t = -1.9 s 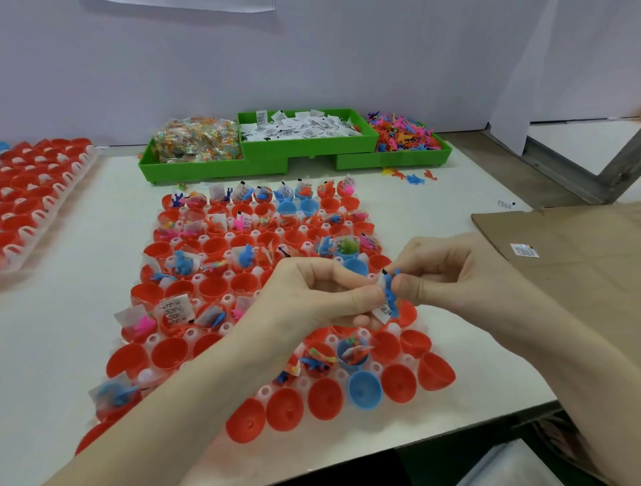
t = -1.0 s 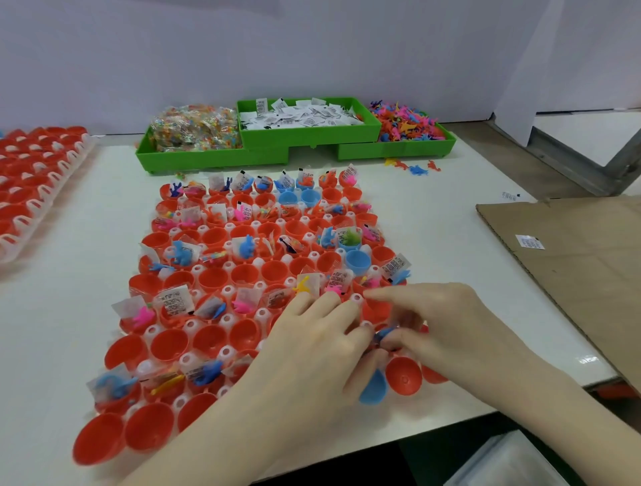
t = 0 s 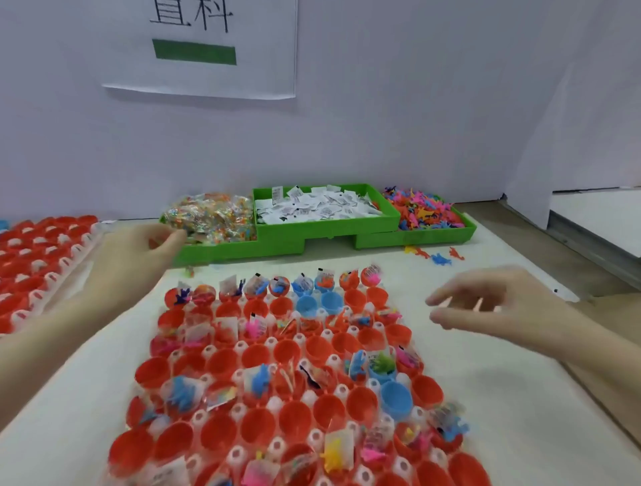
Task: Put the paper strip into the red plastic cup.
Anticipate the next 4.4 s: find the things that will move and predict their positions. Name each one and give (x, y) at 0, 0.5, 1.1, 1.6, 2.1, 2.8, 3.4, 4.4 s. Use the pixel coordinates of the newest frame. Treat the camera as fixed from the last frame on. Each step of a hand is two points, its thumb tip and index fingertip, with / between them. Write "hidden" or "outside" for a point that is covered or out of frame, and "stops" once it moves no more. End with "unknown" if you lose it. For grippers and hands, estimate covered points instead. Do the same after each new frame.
white paper slip: hidden hidden hidden hidden (366, 198) (338, 288) (434, 404) (479, 459)
left hand: (184, 225)/(184, 243) (196, 232)/(181, 243) (191, 235)/(181, 252) (168, 239)/(176, 234) (181, 209)/(186, 196) (350, 289)/(370, 296) (425, 376)/(437, 347) (471, 419)/(472, 359)
right hand: (422, 308)/(423, 309) (411, 219)/(419, 212) (412, 186)/(429, 189) (360, 193)/(362, 200) (363, 189)/(362, 191) (337, 314)/(332, 278) (479, 357)/(437, 314) (456, 421)/(452, 415)

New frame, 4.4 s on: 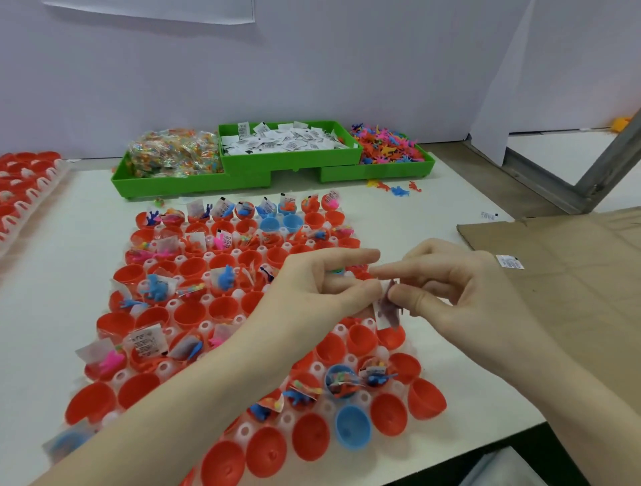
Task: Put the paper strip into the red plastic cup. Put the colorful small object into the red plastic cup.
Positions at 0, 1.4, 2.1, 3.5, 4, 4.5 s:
white paper slip: (386, 306) (422, 344) (410, 352) (408, 362) stops
left hand: (385, 283)/(391, 243) (452, 409)/(413, 423) (422, 432)/(403, 425) unknown
right hand: (377, 290)/(365, 274) (431, 337)/(424, 342) (414, 345)/(408, 353) (413, 343)/(411, 333) (404, 283)/(387, 295) (394, 268)/(376, 291)

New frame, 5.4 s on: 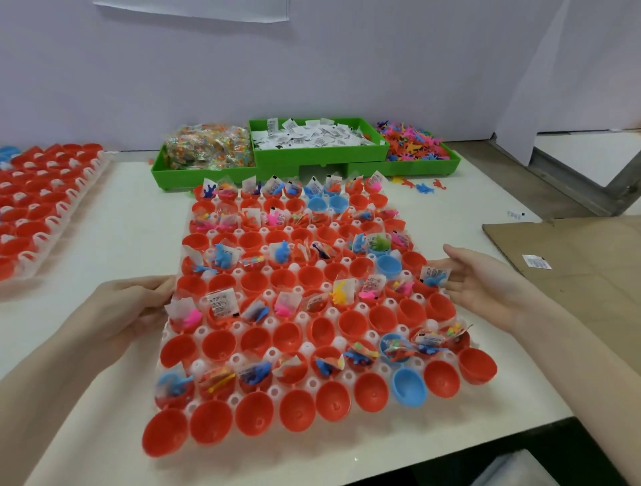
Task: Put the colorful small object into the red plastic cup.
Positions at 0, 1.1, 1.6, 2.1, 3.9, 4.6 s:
tray of red cups filled with toys: (301, 286) hidden hidden hidden outside hidden
tray of empty red and blue cups: (136, 176) (136, 176) (136, 176) (136, 176) (136, 176) outside

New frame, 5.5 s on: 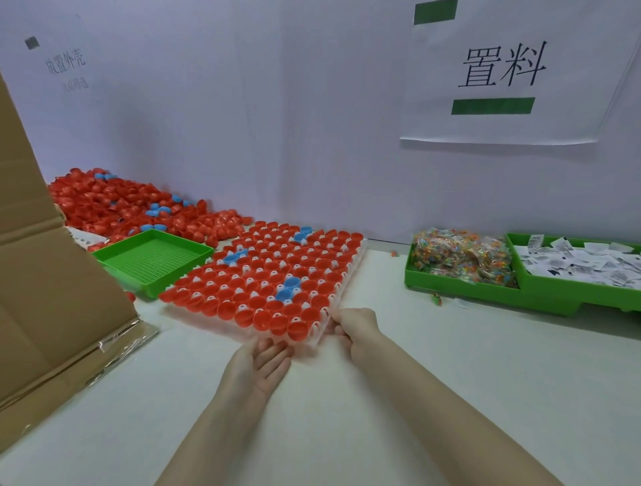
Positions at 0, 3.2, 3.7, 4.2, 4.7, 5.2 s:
tray of empty red and blue cups: (270, 276) hidden hidden outside stops

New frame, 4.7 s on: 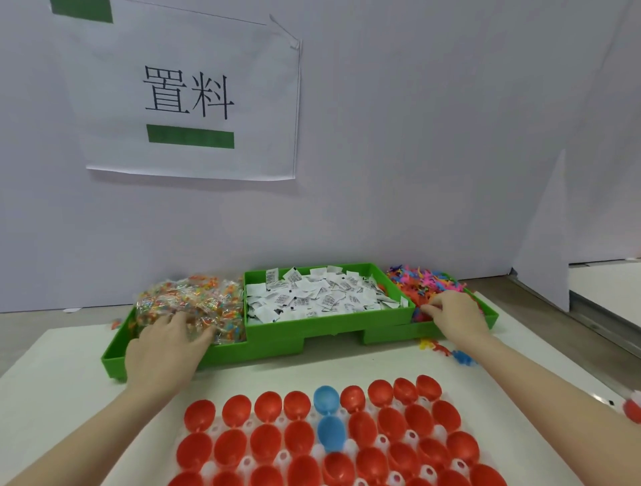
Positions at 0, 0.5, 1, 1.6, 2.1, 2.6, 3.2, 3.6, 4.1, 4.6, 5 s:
small clear packet of colorful pieces: hidden (195, 330) (172, 326) (237, 337) (257, 349) (207, 397) (204, 380) (179, 379) (147, 400) (149, 371) (181, 367)
white paper slip: hidden hidden hidden hidden (333, 272) (218, 394) (190, 368) (170, 369) (128, 381) (133, 359) (142, 365)
small red plastic toy figure: hidden hidden (414, 278) hidden hidden hidden (219, 355) (187, 375) (132, 387) (134, 349) (142, 357)
left hand: (215, 319)/(189, 316) (214, 322)/(190, 334) (188, 315)/(171, 306) (237, 332)/(236, 319) (259, 336)/(261, 329) (222, 359)/(240, 372) (204, 370)/(214, 348) (180, 372)/(205, 348) (151, 388)/(173, 380) (157, 359)/(163, 360) (137, 351)/(153, 353)
right hand: (419, 302)/(426, 318) (435, 286)/(430, 281) (415, 273)/(413, 263) (388, 297)/(383, 297) (343, 261)/(333, 274) (209, 348)/(215, 375) (222, 346)/(184, 297) (188, 357)/(159, 275) (137, 386)/(155, 330) (150, 337)/(145, 309) (167, 361)/(148, 345)

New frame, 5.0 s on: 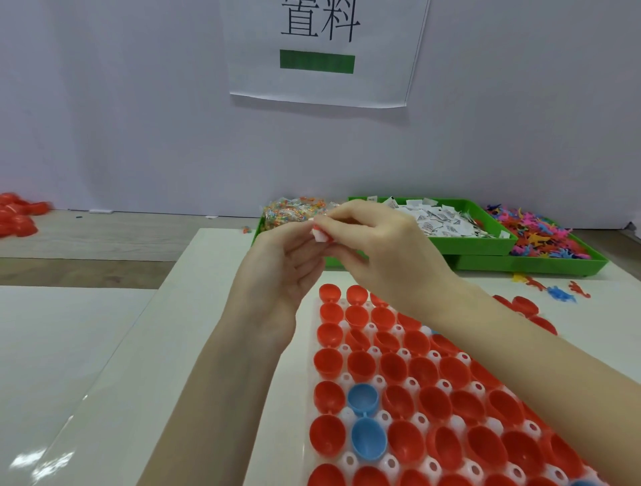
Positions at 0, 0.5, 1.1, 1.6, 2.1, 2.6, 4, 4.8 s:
small clear packet of colorful pieces: (341, 243) (337, 256) (333, 280) hidden hidden hidden (333, 294) (327, 292)
white paper slip: (319, 234) (337, 251) (331, 277) hidden hidden hidden (325, 285) (326, 286)
small red plastic toy figure: (319, 229) (342, 259) (335, 285) hidden hidden hidden (326, 285) (323, 289)
left hand: (317, 224)/(335, 223) (310, 265)/(305, 259) (326, 293)/(343, 288) (325, 295)/(346, 293) (325, 295)/(346, 287) (327, 293)/(345, 286) (323, 289)/(335, 287) (318, 280)/(337, 289)
right hand: (333, 237)/(320, 223) (334, 255)/(331, 256) (326, 277)/(326, 283) (338, 279)/(318, 290) (324, 290)/(316, 288) (322, 284)/(313, 276) (325, 282)/(313, 278) (323, 291)/(314, 266)

